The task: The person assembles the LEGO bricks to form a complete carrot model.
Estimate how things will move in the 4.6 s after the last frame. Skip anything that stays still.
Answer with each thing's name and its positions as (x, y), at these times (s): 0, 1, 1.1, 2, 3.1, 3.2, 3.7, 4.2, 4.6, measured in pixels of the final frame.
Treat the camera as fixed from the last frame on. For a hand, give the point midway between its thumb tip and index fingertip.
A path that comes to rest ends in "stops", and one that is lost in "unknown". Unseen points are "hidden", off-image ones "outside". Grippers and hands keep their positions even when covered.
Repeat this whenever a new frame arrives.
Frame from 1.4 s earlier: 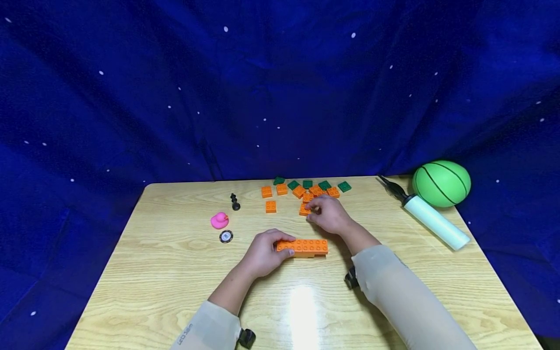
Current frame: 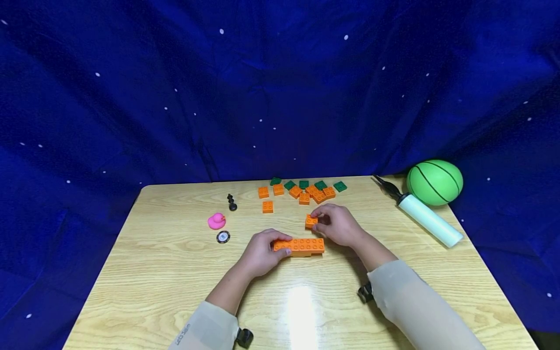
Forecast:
orange square brick: (312, 223) (318, 232) (318, 233) (319, 241) stops
right hand: (314, 219) (319, 228) (319, 229) (320, 238) (319, 240) (320, 240) (319, 238) (318, 238) (319, 226)

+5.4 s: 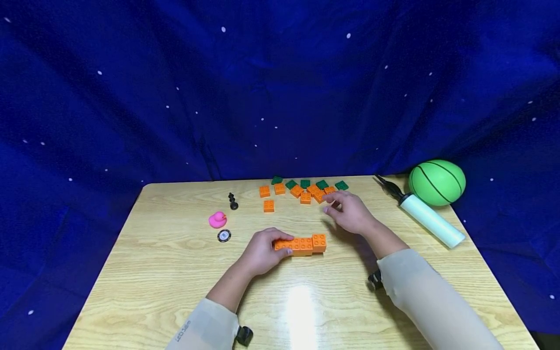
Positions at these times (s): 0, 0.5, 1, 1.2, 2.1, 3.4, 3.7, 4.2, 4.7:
orange square brick: (330, 191) (330, 192) (331, 191) (330, 191) (332, 197) (321, 213) (316, 219) (309, 228) (305, 237)
right hand: (325, 202) (329, 194) (332, 190) (331, 190) (331, 195) (319, 210) (315, 216) (309, 225) (305, 235)

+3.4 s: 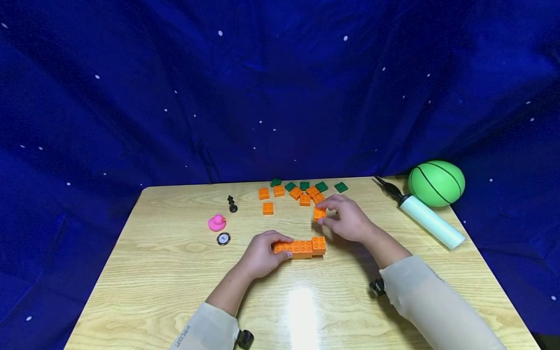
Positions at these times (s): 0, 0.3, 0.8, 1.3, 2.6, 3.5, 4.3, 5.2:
orange square brick: (320, 215) (316, 221) (309, 230) (305, 239) (306, 245) stops
left hand: (296, 244) (296, 244) (296, 244) (296, 244) (296, 245) (296, 244) (286, 229) (275, 211)
right hand: (318, 212) (314, 218) (308, 228) (304, 237) (306, 243) (318, 244) stops

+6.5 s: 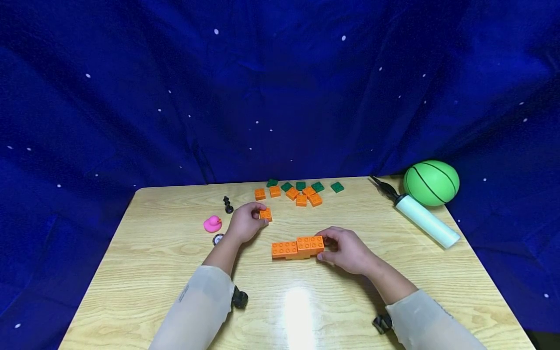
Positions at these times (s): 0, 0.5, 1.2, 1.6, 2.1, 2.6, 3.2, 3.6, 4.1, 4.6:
orange square brick: (266, 215) (269, 221) (273, 227) (276, 235) (275, 242) (277, 245) stops
left hand: (271, 214) (274, 218) (279, 225) (281, 233) (281, 240) (283, 243) stops

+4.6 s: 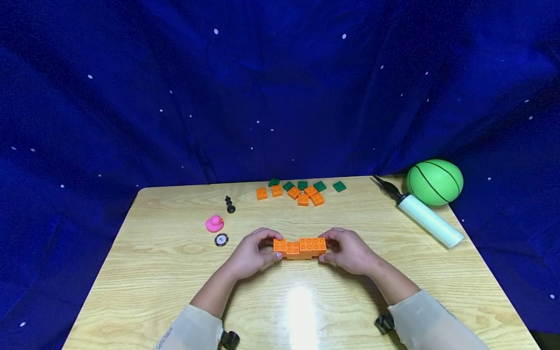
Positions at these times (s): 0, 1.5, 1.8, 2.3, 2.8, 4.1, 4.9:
orange square brick: (262, 194) (262, 194) (262, 194) (262, 194) (261, 193) (268, 200) (270, 205)
left hand: (286, 244) (275, 203) (271, 197) (267, 192) (266, 192) (273, 200) (275, 205)

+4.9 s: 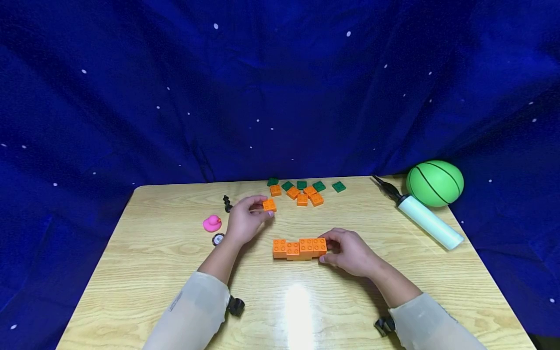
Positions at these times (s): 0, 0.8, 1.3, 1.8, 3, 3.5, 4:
orange square brick: (270, 205) (277, 219) (285, 230) (291, 239) (291, 247) stops
left hand: (274, 205) (282, 218) (290, 228) (295, 237) (296, 244) stops

